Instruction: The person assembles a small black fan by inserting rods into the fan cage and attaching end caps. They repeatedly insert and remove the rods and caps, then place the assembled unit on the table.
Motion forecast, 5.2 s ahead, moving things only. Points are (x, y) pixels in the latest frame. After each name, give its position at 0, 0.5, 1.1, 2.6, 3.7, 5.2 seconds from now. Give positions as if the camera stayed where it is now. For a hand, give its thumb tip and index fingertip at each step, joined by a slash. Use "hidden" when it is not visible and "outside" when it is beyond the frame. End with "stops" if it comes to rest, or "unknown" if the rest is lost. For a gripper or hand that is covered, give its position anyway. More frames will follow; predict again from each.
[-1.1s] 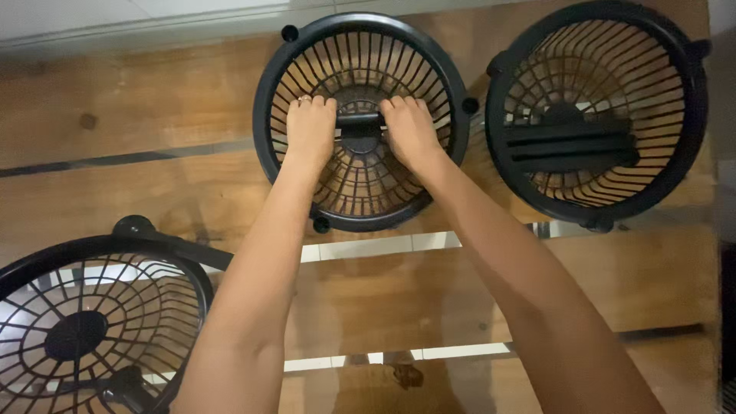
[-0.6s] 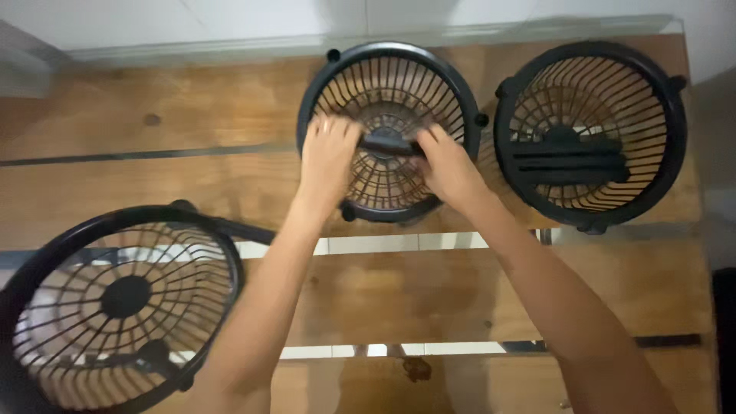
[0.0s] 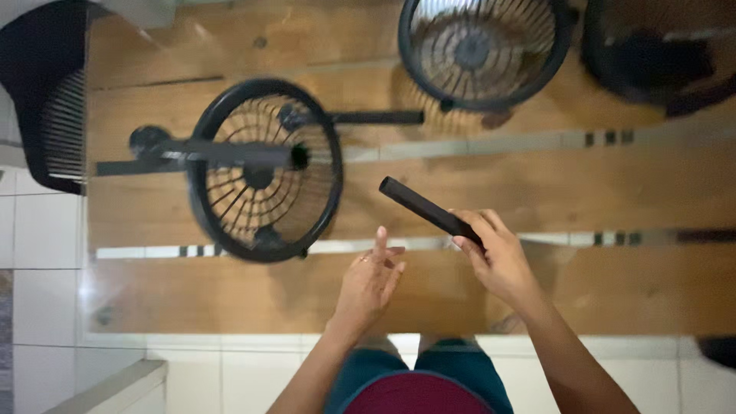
black plastic rod: (432, 214) (350, 290) (336, 295) (337, 259) (280, 284) (284, 241)
black round basket with legs: (262, 173) (262, 173) (262, 173) (238, 154) (176, 187) (212, 205)
left hand: (402, 266)/(378, 223) (331, 320)/(312, 280) (312, 312)/(298, 272) (259, 256)/(255, 241) (195, 265)/(199, 249) (185, 198)/(203, 175)
right hand: (456, 238)/(455, 211) (363, 316)/(368, 294) (346, 320)/(353, 301) (351, 279)/(356, 263) (303, 312)/(300, 283) (307, 269)/(303, 240)

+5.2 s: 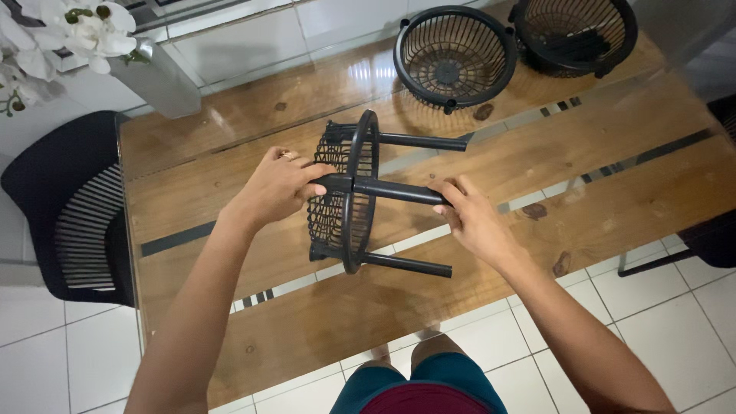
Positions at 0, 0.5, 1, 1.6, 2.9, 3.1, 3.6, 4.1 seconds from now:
black plastic rod: (414, 193) (421, 187) (418, 190) (411, 199) (309, 229) (316, 234) (323, 244) (320, 241)
black round basket with legs: (343, 193) (342, 195) (339, 196) (340, 197) (362, 193) (354, 190) (363, 196) (361, 195)
left hand: (325, 191)/(334, 172) (328, 192)/(337, 172) (339, 161)/(330, 179) (338, 166)/(327, 187) (321, 242)/(327, 237) (289, 234)/(302, 233) (280, 223)/(323, 244) (308, 225)/(320, 232)
right hand: (437, 208)/(430, 185) (426, 200)/(427, 176) (410, 206)/(427, 179) (395, 213)/(432, 198) (299, 238)/(290, 210) (304, 244)/(299, 219) (318, 253)/(324, 237) (305, 250)/(306, 235)

